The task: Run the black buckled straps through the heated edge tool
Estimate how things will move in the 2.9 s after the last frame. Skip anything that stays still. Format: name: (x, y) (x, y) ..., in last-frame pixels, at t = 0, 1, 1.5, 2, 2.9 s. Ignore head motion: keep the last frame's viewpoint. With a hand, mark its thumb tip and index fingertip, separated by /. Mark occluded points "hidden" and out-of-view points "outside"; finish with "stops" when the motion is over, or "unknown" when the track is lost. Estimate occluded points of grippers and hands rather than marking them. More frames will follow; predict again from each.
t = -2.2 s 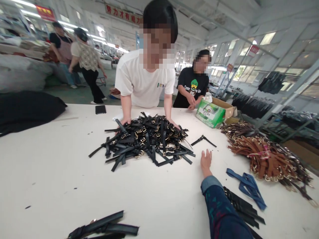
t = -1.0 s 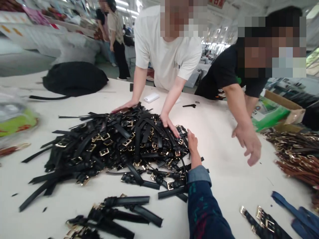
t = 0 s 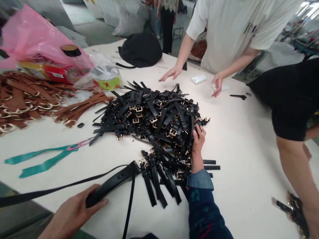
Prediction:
black corded edge tool: (114, 183) (115, 195) (119, 206) (133, 201) (97, 228)
pile of black buckled straps: (152, 121) (145, 127) (147, 131) stops
left hand: (104, 198)/(100, 188) (103, 216)/(101, 204) (103, 231)/(104, 215) (120, 225)/(117, 209) outside
right hand: (195, 131)/(196, 125) (182, 150)/(187, 139) (188, 194)/(188, 172) (187, 195)/(194, 177) (170, 188)/(165, 179)

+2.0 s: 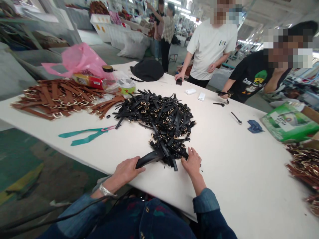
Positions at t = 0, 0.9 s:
black corded edge tool: (150, 158) (131, 166)
left hand: (143, 168)/(139, 163) (124, 179)/(120, 174)
right hand: (184, 158)/(188, 148) (172, 154)/(169, 148)

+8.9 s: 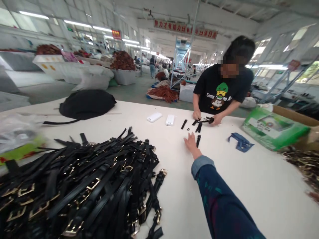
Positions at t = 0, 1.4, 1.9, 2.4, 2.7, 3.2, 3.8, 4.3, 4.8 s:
small black keeper loop: (188, 129) (168, 128) (172, 136) (65, 237) outside outside stops
right hand: (186, 139)/(189, 134) (166, 131)/(167, 127) (171, 138)/(169, 137) outside/(64, 236) outside unknown

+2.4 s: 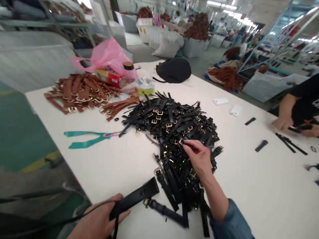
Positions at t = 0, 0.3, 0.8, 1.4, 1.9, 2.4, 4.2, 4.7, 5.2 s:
black corded edge tool: hidden (127, 206) (123, 220) (130, 212) (147, 216) (152, 214) hidden hidden hidden
small black keeper loop: (182, 142) (150, 149) (143, 157) stops
black buckled strap: hidden hidden hidden hidden hidden hidden (241, 142) (233, 144) (252, 210)
right hand: (188, 146)/(186, 141) (148, 153)/(144, 149) (159, 221)/(160, 208) (163, 221)/(165, 212) (163, 222)/(165, 213) (163, 222)/(164, 215) (218, 164)/(214, 158) (232, 140)/(232, 141) (242, 201)/(245, 195)

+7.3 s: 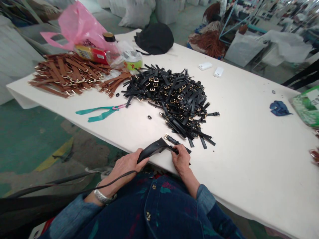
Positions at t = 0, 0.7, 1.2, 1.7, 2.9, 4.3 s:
left hand: (147, 159)/(143, 157) (145, 164)/(141, 163) (146, 162)/(142, 159) (152, 157)/(147, 154) (150, 161)/(144, 159) (56, 72)/(54, 72)
right hand: (174, 151)/(173, 148) (167, 153)/(168, 151) stops

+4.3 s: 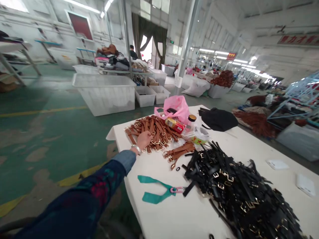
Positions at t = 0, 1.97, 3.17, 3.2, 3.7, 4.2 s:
small bunch of brown straps: (179, 151) (179, 151) (183, 150) (183, 150) (184, 146) (188, 148)
left hand: (154, 137)/(152, 136) (146, 118)/(150, 117) (179, 149)/(179, 146) (179, 150)/(179, 146) (182, 152)/(182, 146) (186, 157)/(185, 150)

